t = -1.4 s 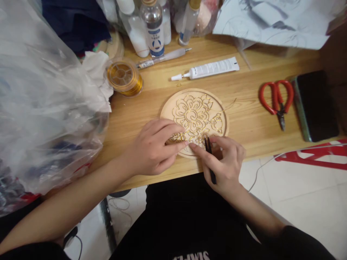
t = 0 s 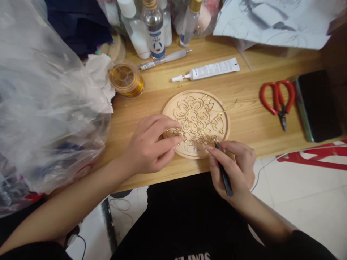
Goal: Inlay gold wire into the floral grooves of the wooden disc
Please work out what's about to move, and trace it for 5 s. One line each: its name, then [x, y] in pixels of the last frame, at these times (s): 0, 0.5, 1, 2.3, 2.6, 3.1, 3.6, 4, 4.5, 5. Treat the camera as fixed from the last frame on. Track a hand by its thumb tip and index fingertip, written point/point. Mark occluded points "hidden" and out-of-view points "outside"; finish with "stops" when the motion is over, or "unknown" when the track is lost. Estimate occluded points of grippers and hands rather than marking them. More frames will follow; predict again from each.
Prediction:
black tweezers: [223, 168] [225, 180] [216, 181] [212, 179] [212, 179] [209, 177] [207, 178] [216, 175] [208, 174] [209, 175]
left hand: [174, 143]/[184, 142] [176, 152]/[188, 144] [177, 152]/[186, 143] [178, 156]/[184, 144] [182, 156]/[185, 144] [184, 156]/[184, 145] [185, 155]/[184, 145] [186, 153]/[188, 142] [184, 155]/[187, 142] [181, 153]/[188, 143]
right hand: [212, 156]/[208, 148] [215, 174]/[206, 158] [205, 177]/[198, 162] [202, 177]/[195, 163] [201, 176]/[194, 160] [199, 176]/[192, 158] [194, 170]/[191, 156] [204, 164]/[197, 156] [198, 163]/[193, 157] [199, 162]/[195, 158]

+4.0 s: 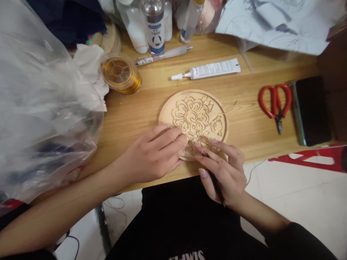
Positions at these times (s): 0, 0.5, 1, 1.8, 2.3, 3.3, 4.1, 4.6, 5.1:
black tweezers: [214, 179] [206, 178] [207, 178] [210, 180] [209, 179] [232, 173] [218, 158] stops
right hand: [202, 167]/[195, 160] [195, 166]/[191, 160] [196, 165]/[192, 161] [194, 165]/[193, 162] [196, 165]/[193, 161] [214, 156]/[207, 149] [200, 153]/[197, 148] stops

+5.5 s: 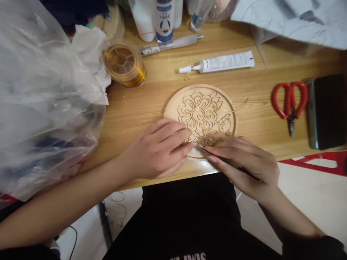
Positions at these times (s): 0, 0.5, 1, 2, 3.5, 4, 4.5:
black tweezers: [230, 162] [229, 161] [230, 159] [223, 164] [232, 166] [242, 150] [233, 149]
left hand: [184, 153]/[190, 146] [185, 153]/[191, 146] [185, 155]/[192, 147] [185, 155]/[192, 147] [189, 162]/[194, 147] [187, 159]/[194, 146] [187, 157]/[194, 146]
right hand: [210, 159]/[206, 153] [208, 158]/[204, 152] [208, 156]/[205, 149] [213, 155]/[201, 144] [217, 155]/[209, 144] [217, 153]/[214, 147] [211, 153]/[207, 146]

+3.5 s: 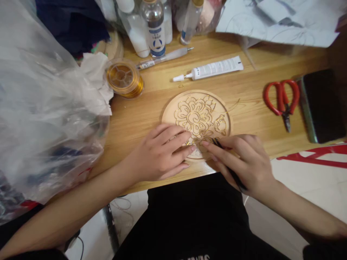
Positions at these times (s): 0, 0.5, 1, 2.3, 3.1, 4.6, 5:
black tweezers: [229, 164] [235, 147] [228, 148] [226, 143] [226, 143] [239, 149] [228, 151]
right hand: [214, 155]/[205, 144] [213, 152]/[209, 146] [208, 153]/[203, 146] [209, 150]/[200, 148] [209, 149]/[202, 149] [213, 151]/[211, 144] [206, 153]/[202, 148]

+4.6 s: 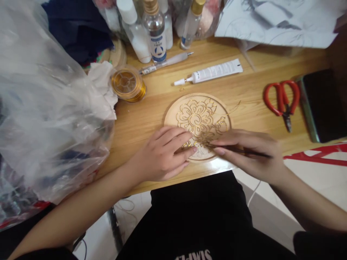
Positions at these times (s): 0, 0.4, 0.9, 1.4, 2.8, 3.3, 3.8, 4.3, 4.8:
black tweezers: [240, 150] [229, 152] [238, 146] [219, 77] [208, 83] [218, 76] [207, 76] [213, 79] [211, 78]
left hand: [186, 160]/[194, 150] [187, 159]/[195, 150] [172, 139]/[182, 124] [163, 125]/[172, 119] [163, 126]/[171, 120] stops
right hand: [215, 152]/[212, 146] [208, 154]/[203, 149] [215, 148]/[212, 145] [196, 80]/[195, 85] [189, 86]/[191, 91] [194, 81]/[197, 88] [188, 84]/[189, 88] [193, 89]/[195, 89] [191, 86]/[192, 89]

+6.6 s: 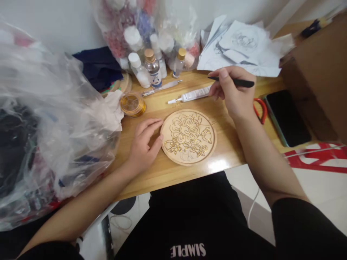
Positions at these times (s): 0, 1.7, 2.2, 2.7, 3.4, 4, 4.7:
black tweezers: [232, 82] hidden hidden outside [210, 104] [206, 97] [217, 93]

